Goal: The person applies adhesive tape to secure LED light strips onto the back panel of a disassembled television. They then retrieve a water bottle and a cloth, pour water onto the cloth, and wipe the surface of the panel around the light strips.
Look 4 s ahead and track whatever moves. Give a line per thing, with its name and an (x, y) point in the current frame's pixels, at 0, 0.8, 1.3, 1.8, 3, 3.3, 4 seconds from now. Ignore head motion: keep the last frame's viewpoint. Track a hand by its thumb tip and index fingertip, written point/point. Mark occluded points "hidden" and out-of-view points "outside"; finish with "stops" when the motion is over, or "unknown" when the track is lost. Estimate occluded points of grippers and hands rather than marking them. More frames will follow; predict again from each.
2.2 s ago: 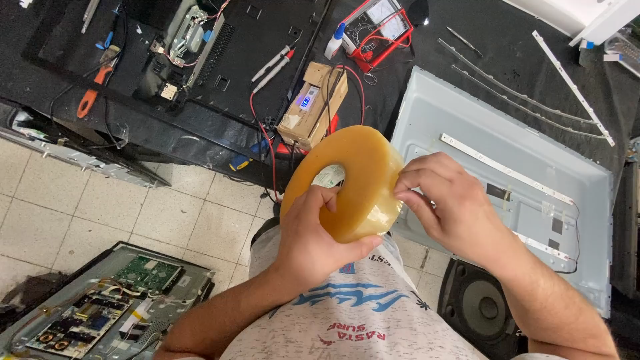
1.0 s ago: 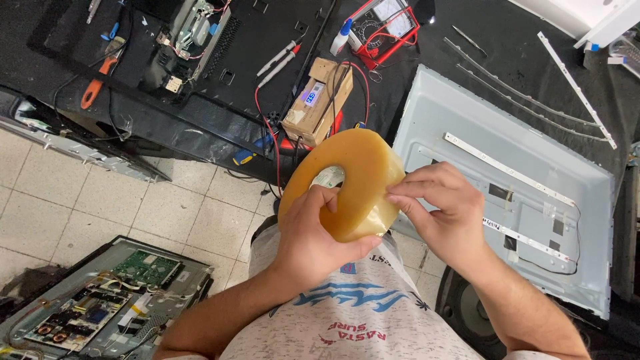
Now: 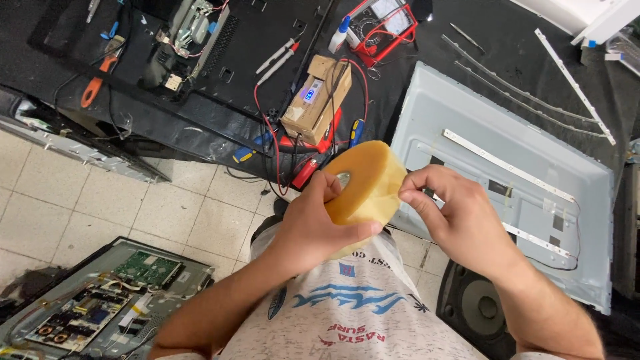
large roll of clear packing tape: (360, 190) (353, 201) (351, 206) (349, 205) (334, 219) (329, 247) (344, 287)
short piece of clear tape: hidden (407, 200) (414, 200) (417, 197) (406, 207) (410, 221) (492, 221)
left hand: (376, 229)/(338, 192) (366, 218)/(337, 195) (364, 218)/(337, 193) (367, 213)/(341, 186) (344, 233)/(324, 197) (345, 260)/(317, 226) (344, 304)/(324, 265)
right hand: (406, 187)/(404, 193) (411, 189)/(416, 183) (426, 182)/(430, 186) (432, 178)/(432, 180) (423, 218)/(430, 196) (421, 238)/(428, 212) (490, 216)/(491, 200)

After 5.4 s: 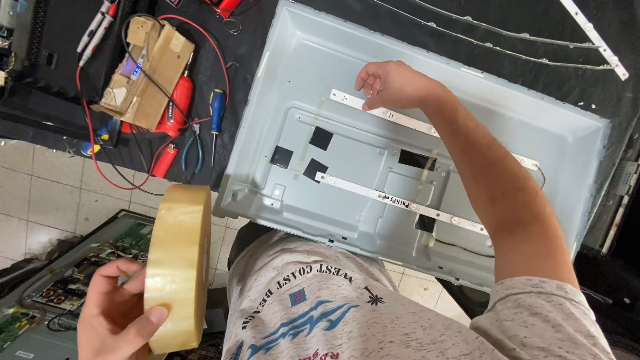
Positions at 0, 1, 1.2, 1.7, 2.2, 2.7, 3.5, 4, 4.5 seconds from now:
large roll of clear packing tape: (179, 267) (176, 266) (174, 265) (175, 266) (168, 269) (108, 256) (61, 244) (71, 247) (83, 249)
left hand: (164, 310)/(138, 270) (162, 309)/(138, 268) (159, 308)/(134, 268) (162, 308)/(137, 268) (156, 310)/(133, 270) (99, 297)/(90, 253) (50, 276)/(49, 238) (61, 279)/(61, 242) (77, 280)/(70, 244)
right hand: (364, 109)/(360, 92) (369, 109)/(363, 107) (365, 115)/(363, 106) (378, 93)/(382, 86) (323, 107)/(335, 87) (218, 92)/(219, 90) (190, 83)/(196, 58) (184, 92)/(186, 84) (199, 98)/(164, 58)

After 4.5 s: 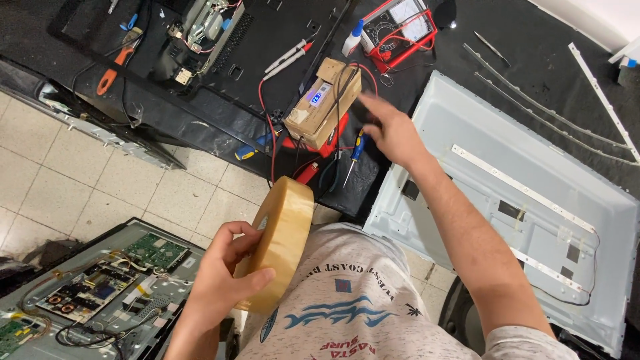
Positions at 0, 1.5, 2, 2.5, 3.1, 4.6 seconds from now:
large roll of clear packing tape: (274, 243) (336, 258) (359, 235) (355, 231) (350, 228) (371, 248)
left hand: (273, 272)/(256, 237) (333, 293)/(305, 251) (378, 279)/(343, 237) (377, 272)/(343, 231) (365, 256)/(333, 222) (394, 277)/(352, 229)
right hand: (367, 129)/(360, 94) (470, 184)/(460, 165) (390, 232)/(385, 184) (375, 199)/(370, 185) (406, 181)/(400, 186) (434, 222)/(457, 196)

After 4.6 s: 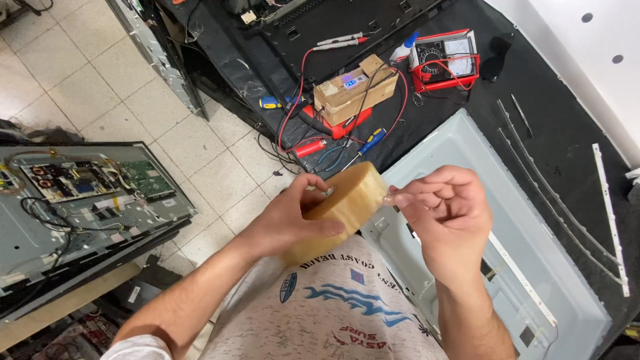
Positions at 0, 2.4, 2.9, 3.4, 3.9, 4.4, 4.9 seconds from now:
large roll of clear packing tape: (336, 210) hidden hidden (316, 23) (319, 39) (316, 56) (316, 56)
long strip of clear tape: (386, 199) hidden hidden (566, 186) (538, 190) (538, 200) (498, 237)

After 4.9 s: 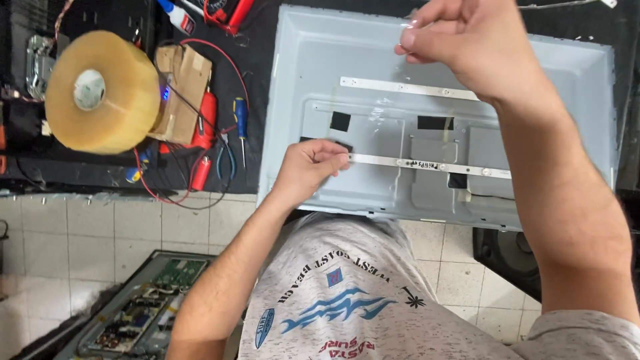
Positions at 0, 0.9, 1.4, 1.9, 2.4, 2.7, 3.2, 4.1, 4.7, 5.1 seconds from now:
long strip of clear tape: (380, 105) (377, 122) (372, 118) (372, 116) (371, 116) (369, 117) (369, 116) (369, 118) (371, 120) (374, 121)
left hand: (348, 159)/(347, 156) (370, 163)/(366, 167) (370, 162)/(361, 165) (369, 159)/(352, 161) stops
right hand: (404, 41)/(416, 31) (369, 75)/(366, 65) (367, 72)/(370, 63) (369, 72)/(374, 63) (371, 74)/(375, 63) (365, 75)/(390, 54) (363, 78)/(389, 63) (366, 104)/(382, 57) (360, 93)/(386, 51) (368, 109)/(381, 76)

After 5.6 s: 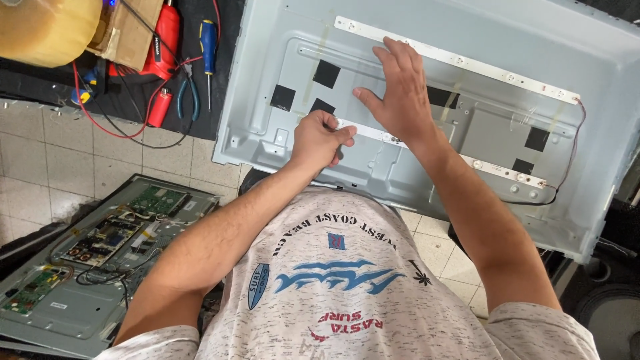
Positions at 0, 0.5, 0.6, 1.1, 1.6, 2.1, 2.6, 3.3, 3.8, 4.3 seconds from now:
long strip of clear tape: (363, 84) (361, 84) (361, 85) (366, 97) (370, 96) (369, 96) (365, 97) stops
left hand: (353, 127)/(334, 128) (356, 129)/(338, 129) (356, 129)/(337, 131) (357, 126)/(335, 126) (360, 126)/(336, 128) (357, 131)/(331, 135) (354, 134)/(331, 135) (353, 134)/(340, 133) (353, 140)/(330, 145) (353, 139)/(331, 144)
right hand: (356, 91)/(375, 51) (348, 98)/(368, 51) (348, 97)/(368, 51) (385, 92)/(389, 108) (391, 91)/(387, 106) (386, 82)/(389, 95) (374, 91)/(384, 92) (347, 115)/(379, 95) (346, 111)/(383, 88) (353, 76)/(390, 59)

